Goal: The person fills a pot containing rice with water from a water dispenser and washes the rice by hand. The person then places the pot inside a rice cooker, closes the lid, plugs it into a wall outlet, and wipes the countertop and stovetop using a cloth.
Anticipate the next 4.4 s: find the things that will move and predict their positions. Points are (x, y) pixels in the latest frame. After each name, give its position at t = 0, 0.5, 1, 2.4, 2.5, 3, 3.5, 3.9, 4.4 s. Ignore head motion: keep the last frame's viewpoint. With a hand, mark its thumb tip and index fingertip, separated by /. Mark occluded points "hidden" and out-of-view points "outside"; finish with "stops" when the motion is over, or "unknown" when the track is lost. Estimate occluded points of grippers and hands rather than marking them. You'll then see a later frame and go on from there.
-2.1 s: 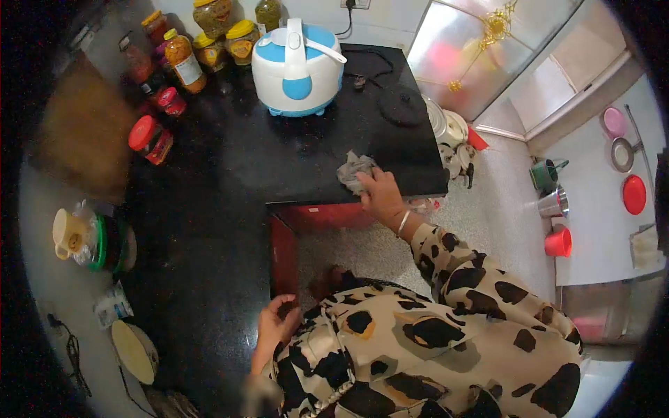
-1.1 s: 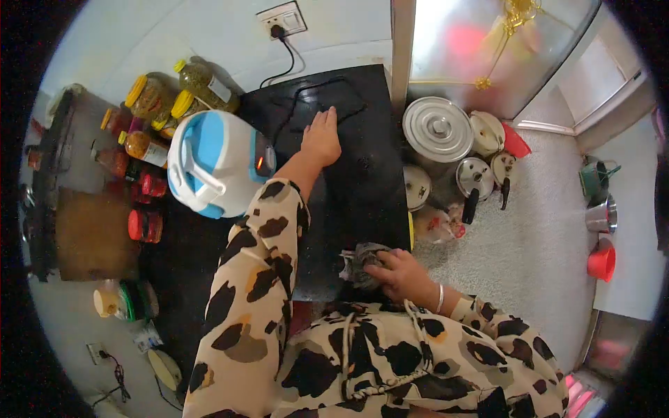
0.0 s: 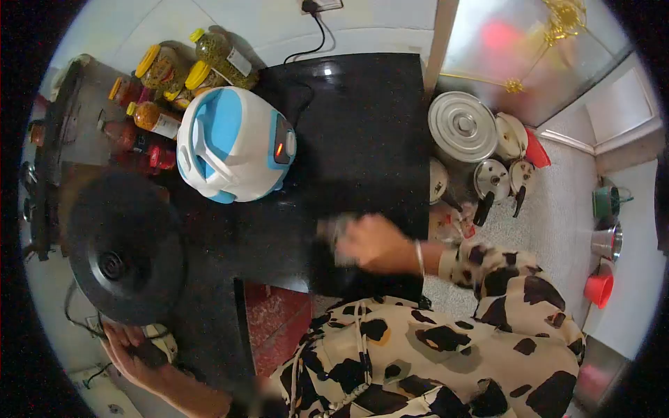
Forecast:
grey wiping cloth: (337, 236) (361, 66) (329, 64) (354, 183) (361, 173) (397, 123) (386, 198) (378, 174) (373, 216)
round black kettle base with cord: (125, 247) hidden hidden (256, 256) (336, 182) (407, 61) (393, 78) (397, 76) (389, 80)
left hand: (105, 329)/(106, 320) (188, 382)/(194, 383) (185, 367)/(191, 369) (125, 337)/(127, 311) (180, 241)/(195, 216) (359, 51)/(369, 53) (358, 85)/(350, 82) (377, 56)/(362, 61) (321, 277)/(320, 269)
right hand: (362, 251)/(347, 246) (376, 74)/(376, 59) (340, 67)/(335, 61) (378, 201)/(370, 196) (383, 273)/(372, 268) (410, 137)/(405, 130) (403, 224)/(391, 211) (392, 193)/(383, 179) (392, 239)/(378, 227)

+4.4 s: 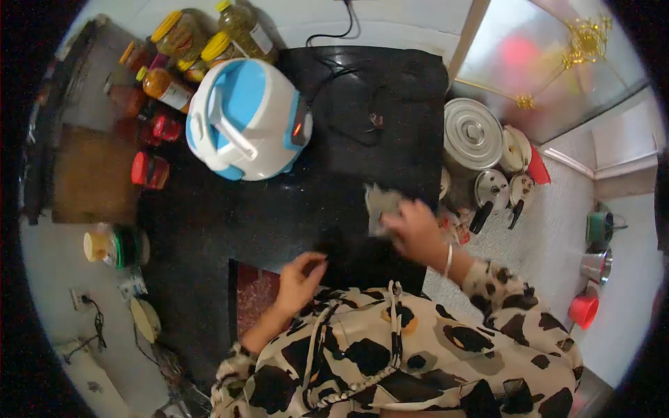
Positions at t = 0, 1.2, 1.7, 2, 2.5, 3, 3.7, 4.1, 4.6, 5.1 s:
grey wiping cloth: (383, 209) (223, 211) (192, 198) (194, 131) (199, 120) (191, 168) (175, 192) (175, 175) (166, 187) (190, 143)
left hand: (325, 265)/(323, 258) (246, 340)/(247, 337) (215, 341)/(215, 339) (219, 335)/(219, 332) (224, 325)/(223, 320) (205, 323)/(205, 319) (203, 333)/(203, 328) (209, 343)/(210, 339) (227, 343)/(225, 338) (253, 342)/(254, 338)
right hand: (399, 234)/(387, 220) (230, 221)/(225, 213) (205, 203)/(195, 193) (201, 135)/(200, 127) (205, 128)/(204, 119) (200, 167)/(201, 161) (185, 189)/(183, 186) (175, 174)/(174, 150) (174, 189)/(161, 183) (195, 148)/(192, 139)

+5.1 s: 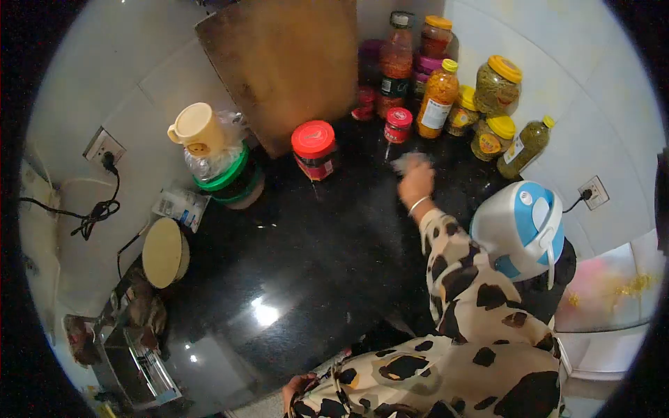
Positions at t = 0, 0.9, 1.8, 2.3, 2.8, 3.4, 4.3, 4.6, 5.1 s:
grey wiping cloth: (410, 163) (430, 192) (466, 165) (456, 154) (466, 183) (443, 158) (439, 172) (436, 273) (446, 210)
left hand: (310, 380)/(311, 375) (313, 367)/(314, 362) (458, 185)/(454, 146) (460, 166)/(462, 149) (460, 196)/(469, 188) (440, 168)/(441, 152) (439, 181)/(440, 168) (422, 290)/(439, 283) (439, 226)/(446, 215)
right hand: (411, 174)/(414, 162) (434, 205)/(436, 192) (460, 343)/(460, 335) (471, 345)/(479, 340) (468, 343)/(478, 341) (474, 342)/(479, 343) (477, 338)/(482, 339) stops

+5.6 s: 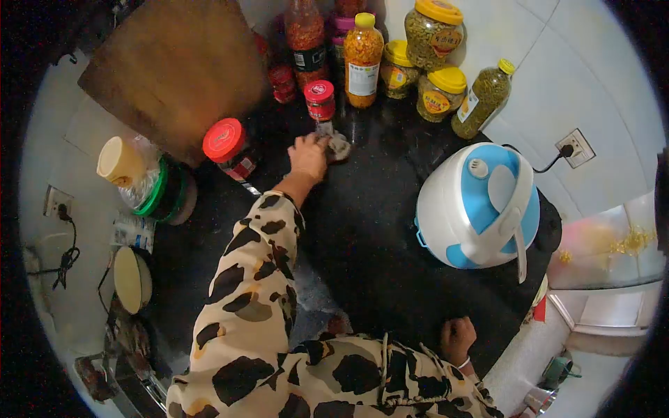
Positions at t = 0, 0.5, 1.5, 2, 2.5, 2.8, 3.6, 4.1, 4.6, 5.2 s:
grey wiping cloth: (333, 144) (350, 122) (338, 104) (359, 116) (399, 113) (399, 144) (371, 145) (368, 291) (392, 242) (314, 244)
left hand: (322, 157)/(327, 140) (340, 128)/(342, 116) (329, 116)/(331, 103) (353, 128)/(354, 112) (391, 120)/(401, 111) (384, 154)/(399, 146) (362, 160)/(373, 145) (343, 284)/(361, 291) (389, 263)/(396, 251) (298, 245)/(315, 231)
right hand: (449, 323)/(452, 325) (450, 322)/(452, 324) (449, 328)/(453, 329) (450, 325)/(454, 327) (446, 329)/(452, 328) (451, 325)/(453, 326) (450, 323)/(452, 328) (448, 323)/(453, 323) (451, 321)/(455, 319) (468, 342)/(473, 335)

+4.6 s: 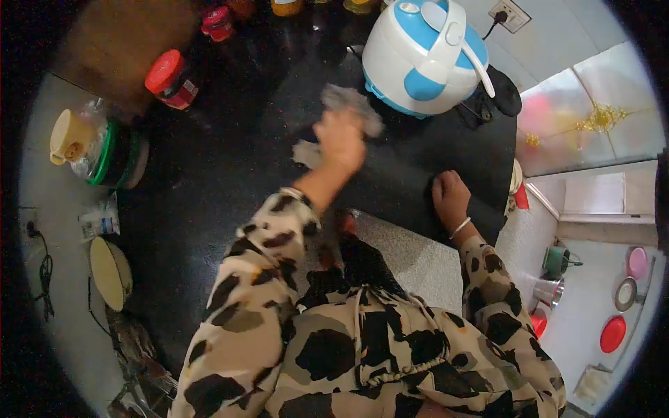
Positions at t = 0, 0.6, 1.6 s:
grey wiping cloth: (349, 111) (270, 129) (362, 158)
left hand: (352, 132)/(356, 119) (254, 134)/(268, 115) (356, 173)/(360, 155)
right hand: (437, 182)/(441, 180) (464, 197)/(466, 189) (490, 246)/(498, 229)

